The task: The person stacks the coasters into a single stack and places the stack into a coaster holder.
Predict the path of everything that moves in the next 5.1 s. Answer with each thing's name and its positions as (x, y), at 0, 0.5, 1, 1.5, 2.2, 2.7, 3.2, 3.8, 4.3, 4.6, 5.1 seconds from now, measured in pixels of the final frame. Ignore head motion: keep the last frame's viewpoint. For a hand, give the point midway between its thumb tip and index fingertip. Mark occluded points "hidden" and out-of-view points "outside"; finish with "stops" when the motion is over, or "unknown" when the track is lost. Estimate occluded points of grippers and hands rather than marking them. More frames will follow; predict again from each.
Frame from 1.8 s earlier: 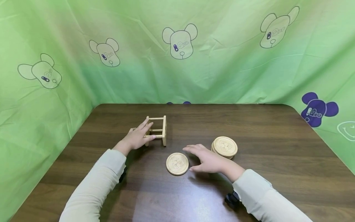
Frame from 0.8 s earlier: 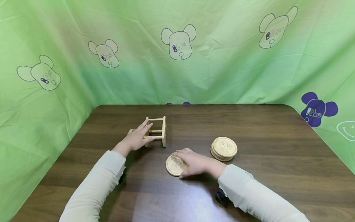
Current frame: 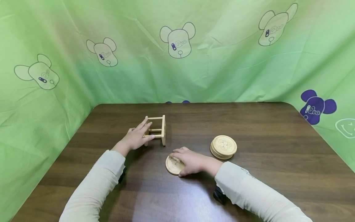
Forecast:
round wooden coaster: (176, 163) (178, 164) (183, 161) (192, 157) (207, 150) (215, 145) (222, 143) (225, 143) stops
right hand: (184, 165) (185, 166) (190, 163) (199, 160) (213, 152) (222, 147) (229, 144) (232, 144) (232, 144) (232, 144) (238, 139)

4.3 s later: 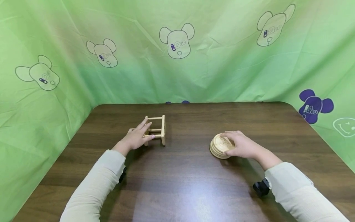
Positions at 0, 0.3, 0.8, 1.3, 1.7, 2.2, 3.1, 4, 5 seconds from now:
round wooden coaster: (225, 142) (224, 143) (225, 143) (224, 143) (224, 143) (224, 143) (225, 143) (223, 141) (216, 139)
right hand: (232, 144) (231, 143) (237, 138) (240, 140) (240, 142) (239, 143) (239, 144) (241, 148) (232, 144)

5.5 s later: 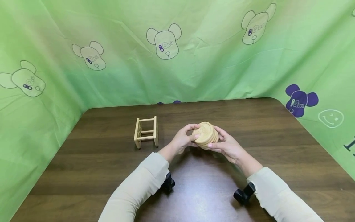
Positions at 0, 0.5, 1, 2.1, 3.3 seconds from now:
round wooden coaster: (203, 133) (193, 128) (177, 125) (149, 121) (142, 127)
stack of round wooden coasters: (206, 136) (197, 132) (181, 128) (154, 123) (147, 128)
left hand: (209, 132) (199, 127) (183, 124) (156, 121) (150, 125)
right hand: (219, 136) (209, 131) (193, 127) (166, 122) (159, 126)

